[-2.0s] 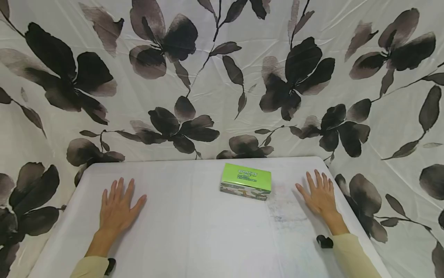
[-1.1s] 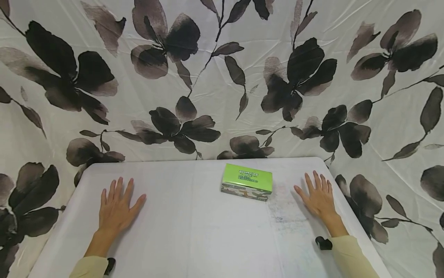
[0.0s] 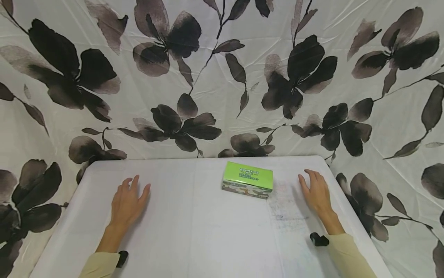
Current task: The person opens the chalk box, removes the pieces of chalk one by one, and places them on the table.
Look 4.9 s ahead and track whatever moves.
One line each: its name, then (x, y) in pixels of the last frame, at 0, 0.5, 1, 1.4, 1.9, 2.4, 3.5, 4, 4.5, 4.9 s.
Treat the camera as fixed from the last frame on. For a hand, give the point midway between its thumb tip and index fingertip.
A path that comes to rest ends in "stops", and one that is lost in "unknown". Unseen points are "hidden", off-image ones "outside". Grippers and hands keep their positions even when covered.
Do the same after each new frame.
green chalk box: (248, 180) (248, 180) (248, 180) (248, 180) (242, 180) (232, 181) (219, 186) (216, 189) (214, 194) (213, 198)
left hand: (138, 181) (148, 178) (157, 178) (166, 178) (174, 178) (184, 178) (189, 176) (186, 180) (183, 184) (181, 188)
right hand: (295, 173) (286, 170) (272, 170) (263, 172) (255, 171) (245, 169) (232, 172) (230, 175) (228, 179) (228, 182)

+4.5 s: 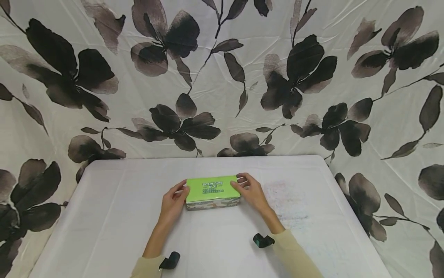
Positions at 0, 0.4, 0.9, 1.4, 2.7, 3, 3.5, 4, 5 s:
left hand: (182, 183) (180, 187) (180, 189) (186, 197) stops
right hand: (227, 179) (226, 182) (226, 182) (210, 191) (207, 195) (207, 193) (217, 182) (229, 182) (226, 174)

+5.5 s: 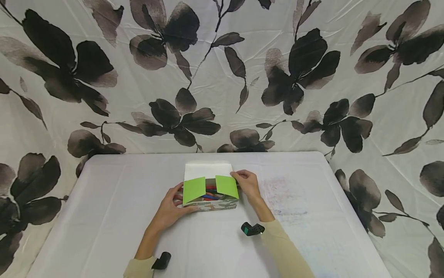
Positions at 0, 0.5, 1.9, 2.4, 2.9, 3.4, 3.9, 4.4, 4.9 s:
left hand: (185, 194) (184, 192) (177, 195) (172, 200) (175, 203) (177, 204) (174, 202) (178, 202) (187, 201)
right hand: (226, 173) (228, 174) (236, 192) (237, 197) (235, 199) (232, 200) (235, 199) (237, 200) (231, 201)

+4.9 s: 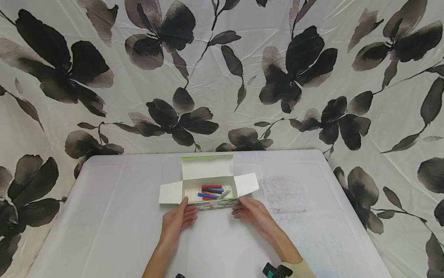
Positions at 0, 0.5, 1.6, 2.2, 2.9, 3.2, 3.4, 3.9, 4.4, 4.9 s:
blue chalk stick: (207, 195) (207, 195) (207, 195) (211, 194) (224, 171) (237, 164) (247, 162) (264, 168) (272, 179) (272, 186)
right hand: (230, 200) (216, 187) (205, 195) (207, 192) (223, 176) (235, 169) (245, 167) (260, 172) (267, 182) (268, 188)

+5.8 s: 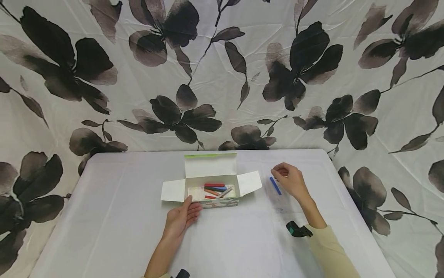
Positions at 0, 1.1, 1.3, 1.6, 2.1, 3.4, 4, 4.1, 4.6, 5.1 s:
white chalk stick: (225, 192) (225, 192) (225, 192) hidden hidden (236, 169) (263, 168) (267, 168) (276, 175) (280, 182)
right hand: (265, 170) (217, 181) (213, 185) (210, 191) (209, 193) (229, 165) (256, 162) (260, 162) (270, 169) (273, 177)

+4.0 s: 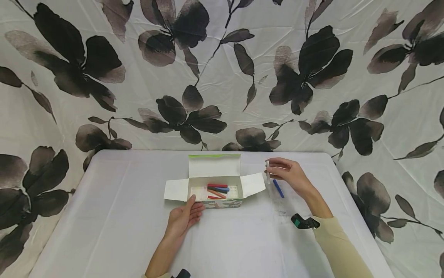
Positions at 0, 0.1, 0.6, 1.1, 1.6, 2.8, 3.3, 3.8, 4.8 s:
white chalk stick: (268, 171) (272, 172) (281, 179) (285, 186) (284, 189) hidden hidden (284, 189) (284, 189)
right hand: (261, 165) (265, 165) (274, 172) (277, 180) (276, 182) (252, 166) (230, 174) (216, 183) (212, 193)

